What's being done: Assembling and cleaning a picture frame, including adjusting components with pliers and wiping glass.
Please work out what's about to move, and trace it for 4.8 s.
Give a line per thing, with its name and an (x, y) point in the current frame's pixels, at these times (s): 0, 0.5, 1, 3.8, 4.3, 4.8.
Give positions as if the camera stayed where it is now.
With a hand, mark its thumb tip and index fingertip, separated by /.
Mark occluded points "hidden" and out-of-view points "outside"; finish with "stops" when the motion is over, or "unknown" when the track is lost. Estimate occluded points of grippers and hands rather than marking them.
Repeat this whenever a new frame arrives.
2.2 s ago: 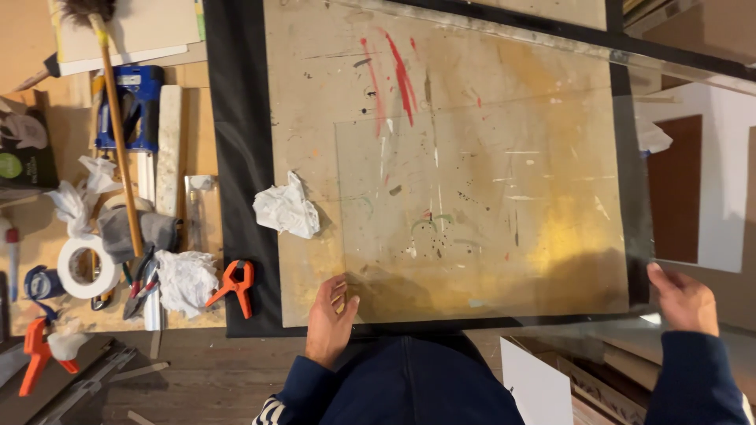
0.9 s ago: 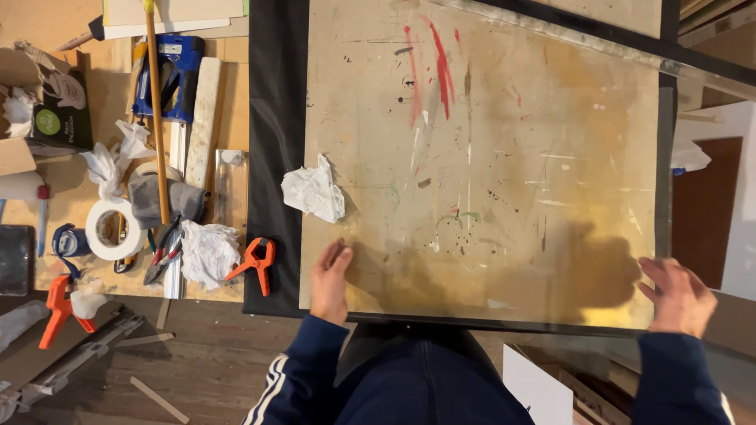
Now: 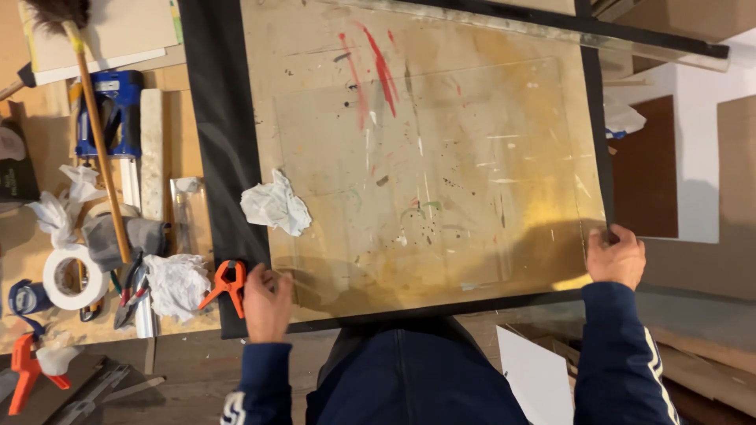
large paint-stained board: (423, 136) (423, 140) (428, 135) (460, 137) (454, 128) (456, 134)
left hand: (284, 273)/(262, 264) (270, 276)/(269, 271) (264, 267)/(257, 264) (227, 298)/(204, 299) (213, 297)/(198, 299) (213, 304)/(214, 309)
right hand: (594, 228)/(610, 228) (608, 231)/(616, 232) (608, 234)/(617, 235) (619, 188)/(618, 198) (607, 192)/(619, 198) (617, 186)/(619, 195)

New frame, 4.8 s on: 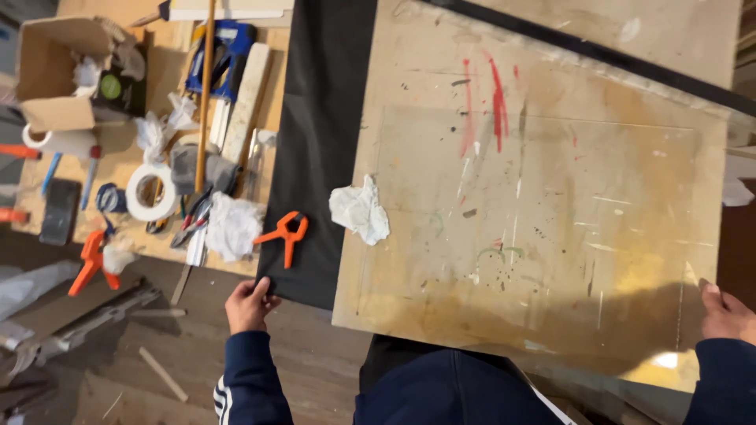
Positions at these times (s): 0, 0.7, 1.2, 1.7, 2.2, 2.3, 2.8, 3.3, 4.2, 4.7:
large paint-stained board: (537, 177) (513, 175) (518, 174) (516, 174) (533, 169) stops
long black and metal straightedge: (597, 57) (597, 57) (597, 57) (597, 57) (597, 57) (597, 57) (584, 69) (549, 25) outside outside
left hand: (265, 279)/(265, 284) (334, 285)/(331, 286) (337, 280)/(334, 280) (339, 282)/(334, 281) (332, 283)/(326, 284) (329, 285)/(322, 282) (314, 304)/(305, 304) (312, 315)/(303, 315) (341, 271)/(332, 273) (342, 270)/(329, 264)
right hand: (710, 288)/(707, 297) (701, 287)/(704, 295) (705, 289)/(704, 295) (705, 290)/(708, 297) (743, 217)/outside (744, 167)/outside (669, 70)/(672, 44) (630, 5)/outside (496, 269)/(497, 260) (427, 313)/(428, 306)

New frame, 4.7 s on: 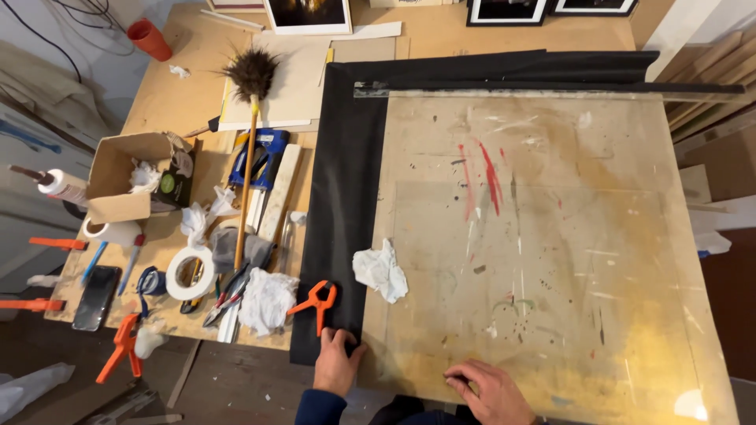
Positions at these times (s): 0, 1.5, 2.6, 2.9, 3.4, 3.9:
bunched white rag: (268, 300) (261, 300) (424, 363) (412, 351) (358, 336) (352, 312)
crumpled white paper towel: (194, 222) (194, 222) (194, 222) (194, 222) (183, 214) (280, 261)
left hand: (363, 346)/(350, 342) (282, 333)/(263, 305) (369, 346)/(369, 336) (234, 296)/(228, 289) (181, 230)/(176, 228) (263, 283)/(251, 270)
right hand: (452, 383)/(452, 375) (431, 422)/(431, 412) (430, 371)/(435, 351) (420, 356)/(423, 338) (362, 343)/(382, 321) (306, 306)/(316, 287)

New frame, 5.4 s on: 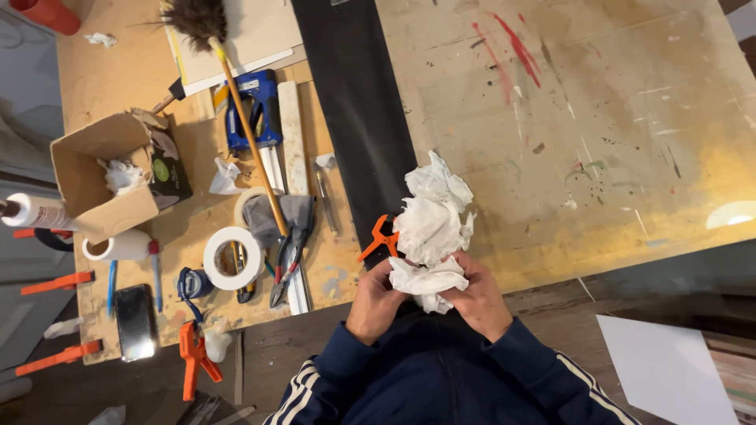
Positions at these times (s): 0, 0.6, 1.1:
crumpled white paper towel: (428, 281) (457, 286) (479, 236)
left hand: (415, 286)/(416, 268) (451, 287)/(446, 279) (463, 251)/(457, 242)
right hand: (436, 288)/(437, 268) (465, 265)/(458, 267) (617, 206)/(604, 211)

